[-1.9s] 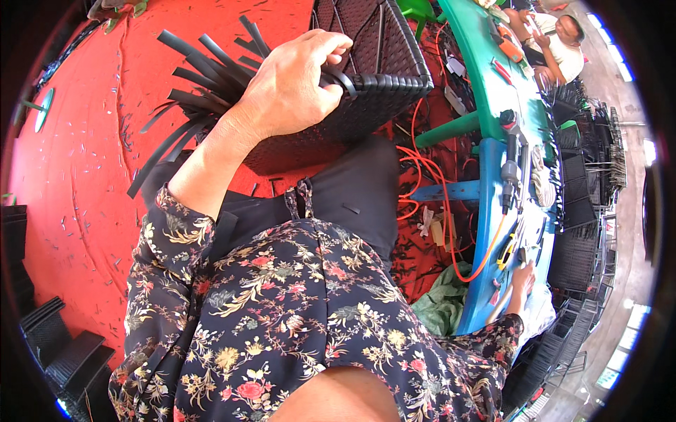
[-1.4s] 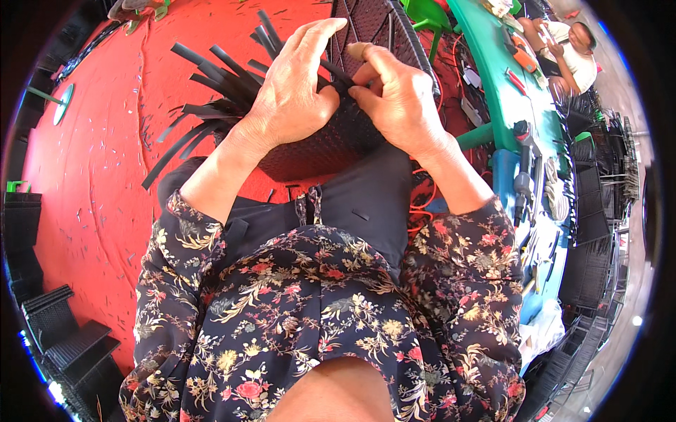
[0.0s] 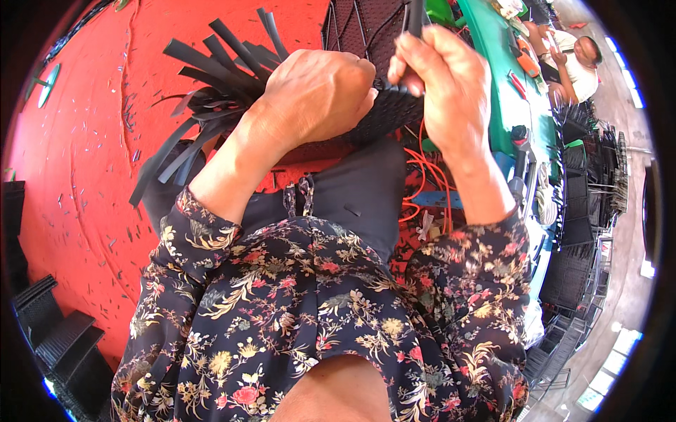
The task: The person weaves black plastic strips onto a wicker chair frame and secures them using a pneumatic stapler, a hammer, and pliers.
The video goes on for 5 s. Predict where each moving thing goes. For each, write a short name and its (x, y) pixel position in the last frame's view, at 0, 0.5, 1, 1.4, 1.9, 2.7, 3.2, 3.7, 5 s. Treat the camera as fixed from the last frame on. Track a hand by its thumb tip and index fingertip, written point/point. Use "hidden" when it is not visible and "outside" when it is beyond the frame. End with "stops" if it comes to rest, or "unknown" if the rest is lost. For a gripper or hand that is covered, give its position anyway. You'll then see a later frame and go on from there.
black wicker chair frame: (354, 90) (357, 87) (368, 91) (379, 104) (376, 104) (377, 116) (379, 116) (383, 111) (364, 118)
black plastic weaving strip: (415, 26) (392, 57) (388, 54) (338, 38) (365, 47) (370, 74) (370, 76) (374, 79) (387, 131)
left hand: (368, 95)/(352, 83) (369, 94)/(355, 78) (367, 96)/(361, 78) (364, 106)/(376, 88) (356, 97)/(380, 83) (341, 125)/(379, 94) (341, 125)/(381, 96) (351, 111)/(382, 89) (357, 109)/(368, 84)
right hand: (395, 47)/(397, 61) (382, 3)/(385, 25) (367, 1)/(373, 22) (338, 56)/(353, 62) (369, 56)/(342, 9) (368, 95)/(343, 82) (363, 102)/(338, 92) (383, 95)/(355, 84) (385, 165)/(395, 167)

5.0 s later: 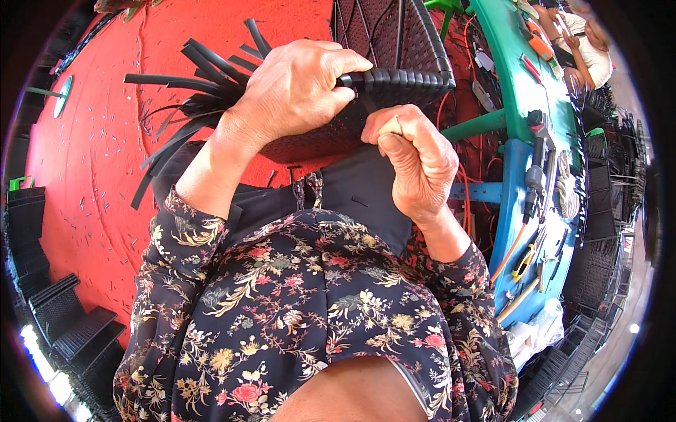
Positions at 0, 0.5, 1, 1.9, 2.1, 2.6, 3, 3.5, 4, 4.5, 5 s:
black wicker chair frame: (354, 97) (351, 78) (383, 93) (368, 87) (349, 89) (317, 109) (334, 105) (349, 113) (354, 114) (362, 112) (361, 103)
black plastic weaving strip: (369, 103) (361, 50) (346, 37) (314, 43) (321, 48) hidden hidden hidden hidden hidden (332, 51)
gray pneumatic stapler: (540, 164) (540, 164) (540, 164) (540, 164) (539, 145) (489, 139) (179, 175) (222, 163) (333, 145) (451, 139) (532, 172)
orange air hose: (463, 195) (463, 195) (463, 195) (463, 195) (463, 195) (401, 196) (368, 214) (383, 216) (408, 200) (421, 208) (446, 189)
left hand: (346, 90)/(355, 65) (357, 85)/(335, 76) (360, 84)/(342, 69) (326, 84)/(319, 75) (324, 84)/(308, 79) (346, 75)/(329, 78) (360, 69)/(341, 69) (378, 82)/(366, 74) (387, 78)/(377, 71) (377, 78)/(369, 76) (348, 81)/(336, 78)
right hand: (370, 136)/(380, 137) (353, 3)/(353, 17) (331, 21)/(351, 28) (524, 148)/(538, 157) (523, 145)/(533, 154) (552, 157)/(547, 143) (443, 183)/(439, 147) (427, 174)/(428, 156) (464, 158)/(450, 144) (500, 153)/(493, 135) (528, 174)/(548, 160)

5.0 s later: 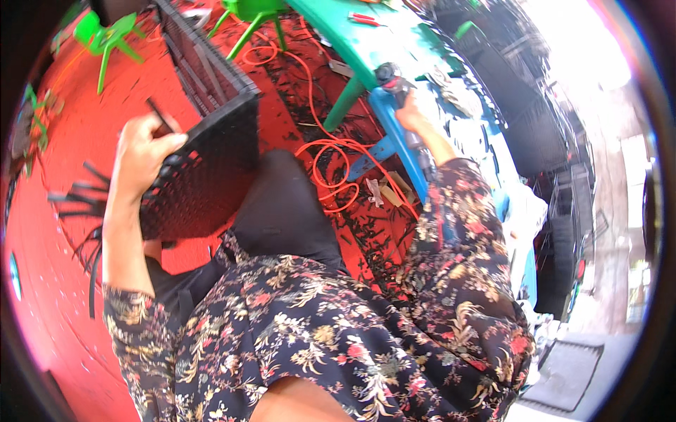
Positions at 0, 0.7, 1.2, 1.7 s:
black wicker chair frame: (206, 148) (186, 152) (165, 164) (168, 164)
black plastic weaving strip: (161, 117) (119, 126) (109, 137) (142, 118)
yellow utility knife: hidden (486, 185) (484, 187) (398, 91)
left hand: (185, 135)/(176, 139) (138, 146)/(134, 146) (133, 153)/(128, 155) (156, 138)/(159, 96)
right hand: (406, 110)/(418, 86) (489, 193)/(495, 193) (487, 190)/(485, 186) (394, 110)/(393, 89)

